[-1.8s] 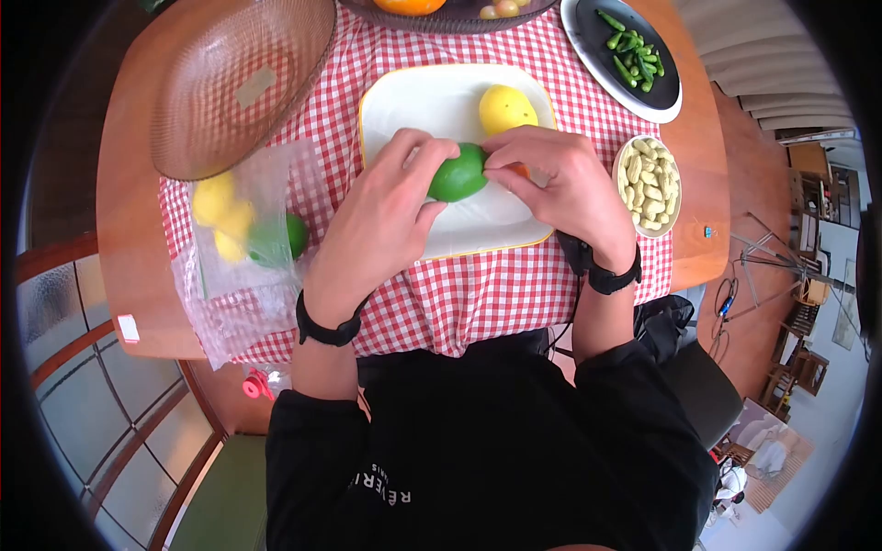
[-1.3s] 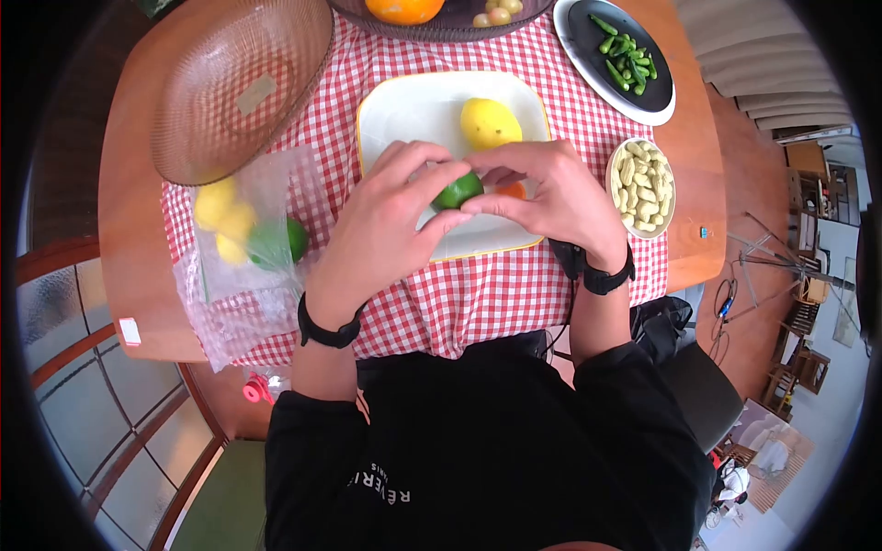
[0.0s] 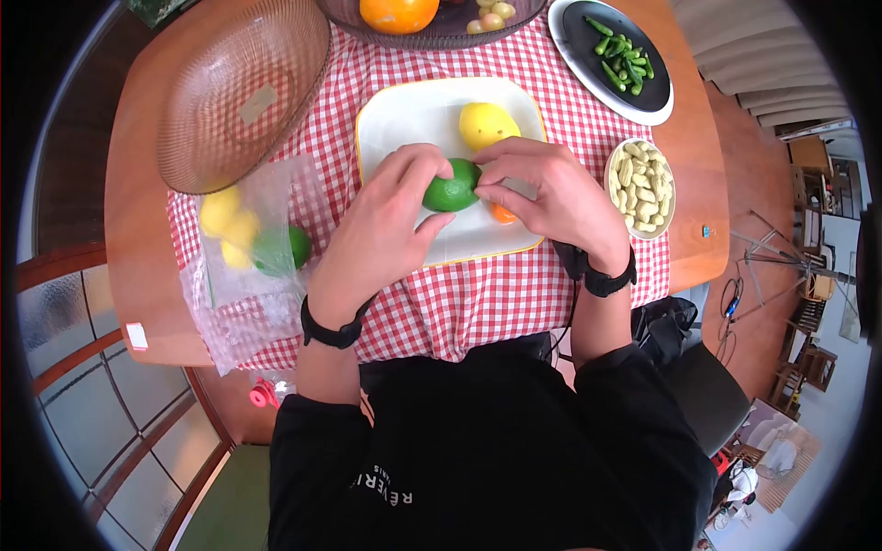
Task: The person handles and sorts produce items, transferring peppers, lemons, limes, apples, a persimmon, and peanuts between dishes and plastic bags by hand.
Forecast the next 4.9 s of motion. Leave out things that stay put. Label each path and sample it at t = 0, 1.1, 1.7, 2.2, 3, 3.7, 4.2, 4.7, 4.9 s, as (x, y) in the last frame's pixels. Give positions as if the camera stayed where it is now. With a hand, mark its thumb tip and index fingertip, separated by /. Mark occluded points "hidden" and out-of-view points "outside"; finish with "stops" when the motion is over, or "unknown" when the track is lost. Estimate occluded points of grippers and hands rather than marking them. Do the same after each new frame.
green lime: (449, 185) (447, 192) (441, 187) (453, 187) (454, 183) (456, 194) (440, 177) (305, 216) (279, 210)
left hand: (444, 217)/(444, 169) (449, 219)/(466, 183) (439, 220)/(455, 170) (435, 221)/(436, 164) (438, 213)/(448, 164) (452, 226)/(462, 167) (446, 209)/(441, 159) (321, 237)/(306, 198) (287, 236)/(280, 195)
right hand: (486, 194)/(491, 183) (473, 210)/(479, 178) (479, 205)/(467, 161) (472, 210)/(461, 160) (477, 209)/(467, 153) (476, 193)/(476, 163) (517, 148)/(514, 137) stops

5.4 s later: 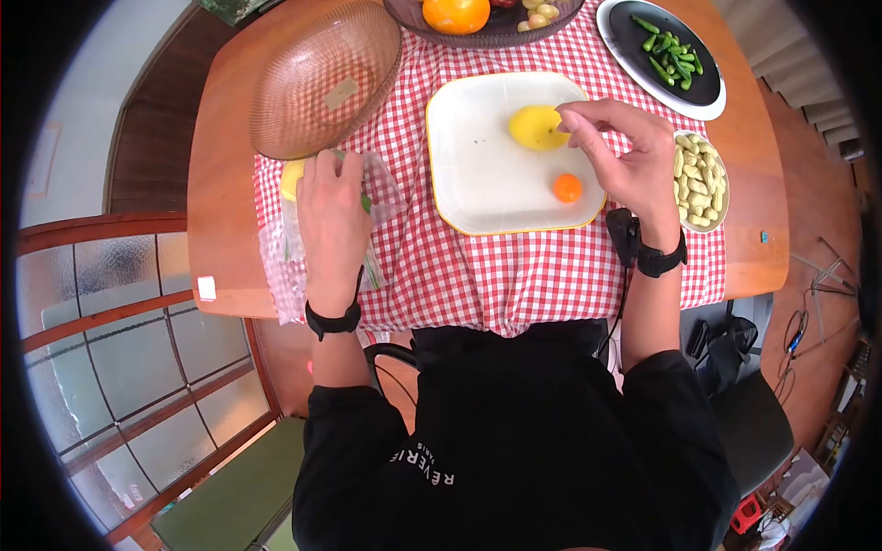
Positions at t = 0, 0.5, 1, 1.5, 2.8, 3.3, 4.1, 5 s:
green lime: (347, 182) (380, 181) stops
large yellow lemon: (539, 127) (539, 127) (539, 127) (539, 127) (540, 121) (523, 148) stops
small orange fruit: (566, 187) (566, 187) (546, 178) (524, 169) (341, 180) stops
left hand: (347, 196)/(354, 165) (449, 203)/(461, 176) (537, 200)/(557, 193) (517, 189)/(531, 171) (506, 166)/(526, 118) (495, 179)/(509, 124) (506, 173)/(501, 129) (502, 167)/(512, 140)
right hand: (566, 119)/(565, 113) (568, 117)/(567, 110) (615, 131)/(584, 120) (618, 116)/(591, 116) (567, 140)/(552, 115) (536, 170)/(526, 126) (529, 167)/(521, 124) (527, 167)/(524, 126)

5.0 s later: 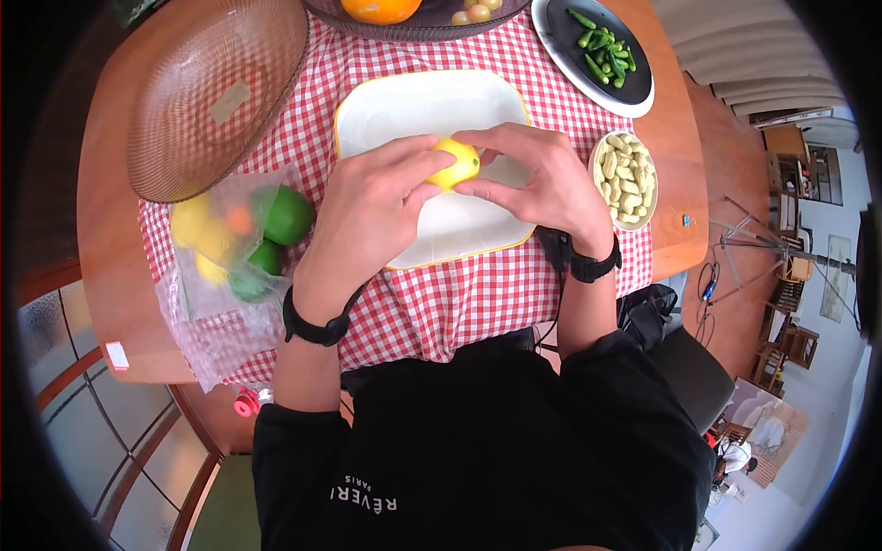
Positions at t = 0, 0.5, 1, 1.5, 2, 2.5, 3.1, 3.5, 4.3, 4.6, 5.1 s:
large yellow lemon: (448, 163) (446, 164) (446, 165) (440, 168) (440, 168) (443, 169) (446, 168) (445, 169) (444, 168) (453, 184) (462, 190)
left hand: (434, 189)/(447, 158) (427, 188)/(427, 165) (424, 191)/(439, 168) (433, 198)/(445, 138) (433, 196)/(447, 139) (434, 197)/(447, 141) (434, 197)/(445, 140) (435, 195)/(446, 139) (438, 189)/(443, 146) (459, 213)/(480, 164) (447, 218)/(446, 173)
right hand: (464, 189)/(461, 140) (463, 192)/(459, 143) (463, 196)/(458, 146) (461, 188)/(458, 145) (475, 171)/(463, 147) (480, 165)/(462, 143) (475, 176)/(463, 146) (483, 171)/(461, 142) (485, 164)/(470, 136) (483, 181)/(460, 150) (479, 208)/(464, 166)

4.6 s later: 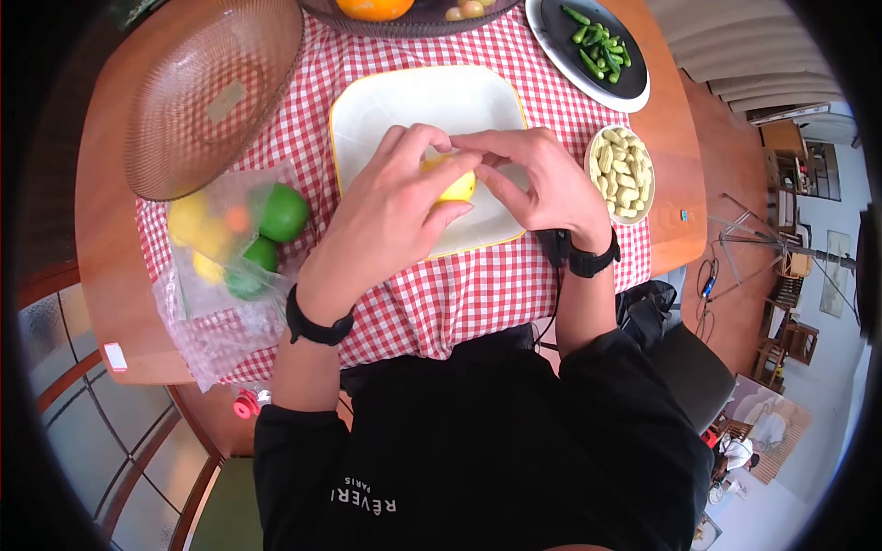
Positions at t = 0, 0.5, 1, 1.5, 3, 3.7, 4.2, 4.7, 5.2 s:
green lime: (280, 212) (280, 212) (280, 212) (280, 212) (280, 212) (280, 212) (166, 217) (130, 16) (173, 80)
large yellow lemon: (448, 178) (459, 182) (456, 178) (457, 142) (255, 224) (202, 216) (108, 250) hidden hidden
small orange fruit: (237, 218) (237, 218) (237, 218) (237, 218) hidden hidden hidden (266, 17) hidden
clear zip bag: (232, 241) (232, 241) (232, 241) (232, 241) (232, 241) (216, 236) (144, 249) (217, 69) (235, 58)
green lime: (251, 267) (251, 267) (251, 267) (251, 267) (251, 267) (251, 267) (169, 302) (156, 122) (221, 100)
small yellow lemon: (189, 219) (189, 219) (189, 219) (189, 219) (189, 219) hidden hidden (238, 109) (251, 61)
small yellow lemon: (212, 252) (212, 252) (212, 252) (212, 252) (212, 252) hidden hidden (323, 18) (283, 1)
left hand: (454, 206)/(474, 157) (442, 212)/(441, 167) (427, 202)/(431, 169) (445, 182)/(432, 142) (268, 295)/(220, 252) (188, 286)/(148, 280) (104, 354)/(58, 355) unknown
right hand: (478, 175)/(455, 144) (474, 202)/(458, 159) (466, 194)/(453, 137) (474, 177)/(463, 120) (268, 278)/(256, 241) (312, 237)/(321, 209) (319, 241)/(305, 151) (320, 62)/(207, 87) (255, 30)/(251, 38)

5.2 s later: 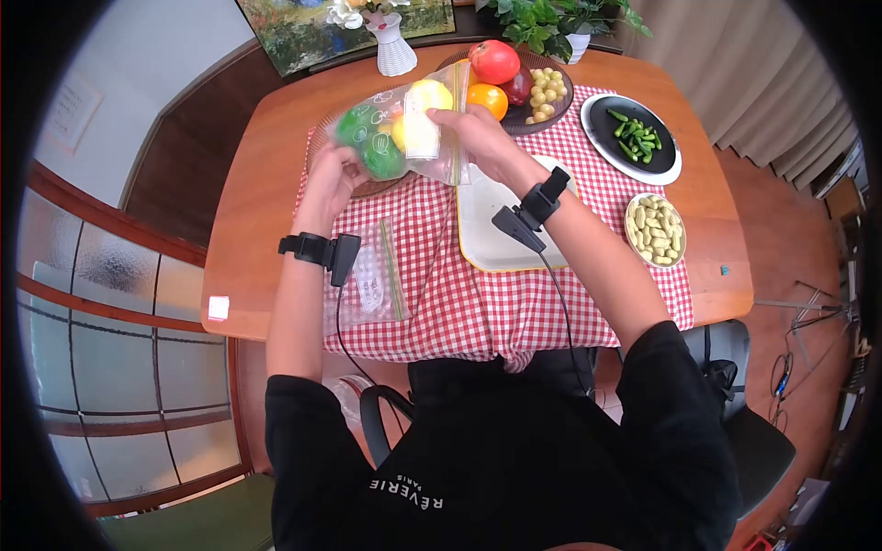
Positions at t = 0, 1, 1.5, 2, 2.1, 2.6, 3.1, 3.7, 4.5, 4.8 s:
green lime: (356, 128) (370, 148) (377, 158) stops
clear zip bag: (402, 128) (384, 105) (347, 98) (328, 87) (320, 89) (303, 190) (357, 271) (371, 243) stops
green lime: (382, 156) (380, 152) (359, 145) stops
small yellow lemon: (411, 134) hidden hidden (350, 172) stops
small yellow lemon: (429, 101) (373, 77) (378, 129) (389, 130) stops
left hand: (355, 152)/(359, 132) (374, 103)/(361, 85) (313, 89)/(319, 73) (290, 82)/(296, 65) (282, 87)/(288, 68) (248, 221)/(259, 198) (312, 288)/(294, 277) (398, 266)/(400, 212) (512, 83)/(484, 35) (510, 76)/(496, 30)
right hand: (430, 113)/(423, 117) (357, 80)/(375, 58) (522, 63)/(512, 46) (620, 128)/(610, 116) (618, 136)/(608, 124) (614, 141)/(604, 131) (610, 143)/(601, 133) stops

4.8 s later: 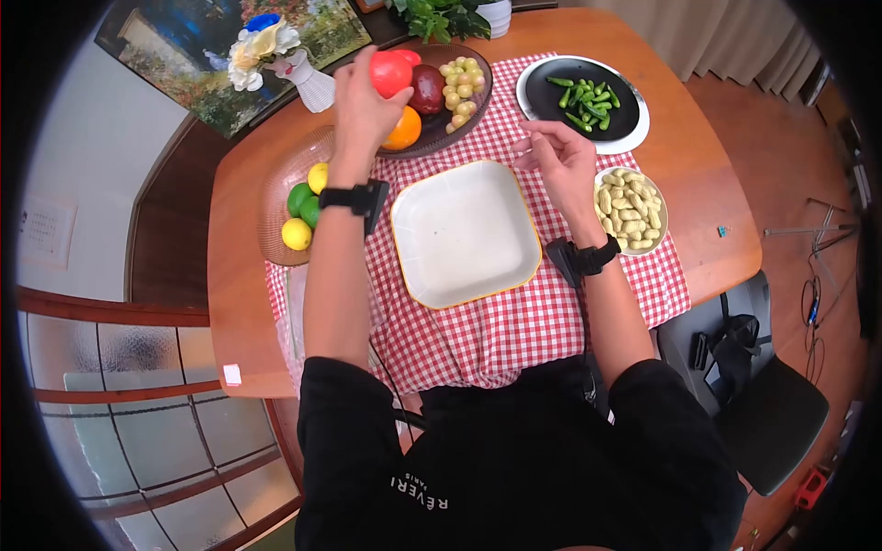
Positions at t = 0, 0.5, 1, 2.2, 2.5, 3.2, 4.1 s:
red pomegranate: (389, 74) (464, 234) (453, 222) (456, 230) (457, 227) (460, 212) (462, 211)
left hand: (407, 90)/(374, 47) (477, 257)/(453, 208) (439, 237)/(428, 206) (454, 255)/(441, 215) (447, 255)/(437, 212) (450, 258)/(439, 206) (451, 258)/(446, 212)
right hand: (534, 136)/(519, 127) (499, 166)/(492, 150) (471, 237)/(450, 197) (470, 240)/(464, 206) (472, 226)/(453, 200) (465, 224)/(459, 187) (468, 229)/(460, 180)

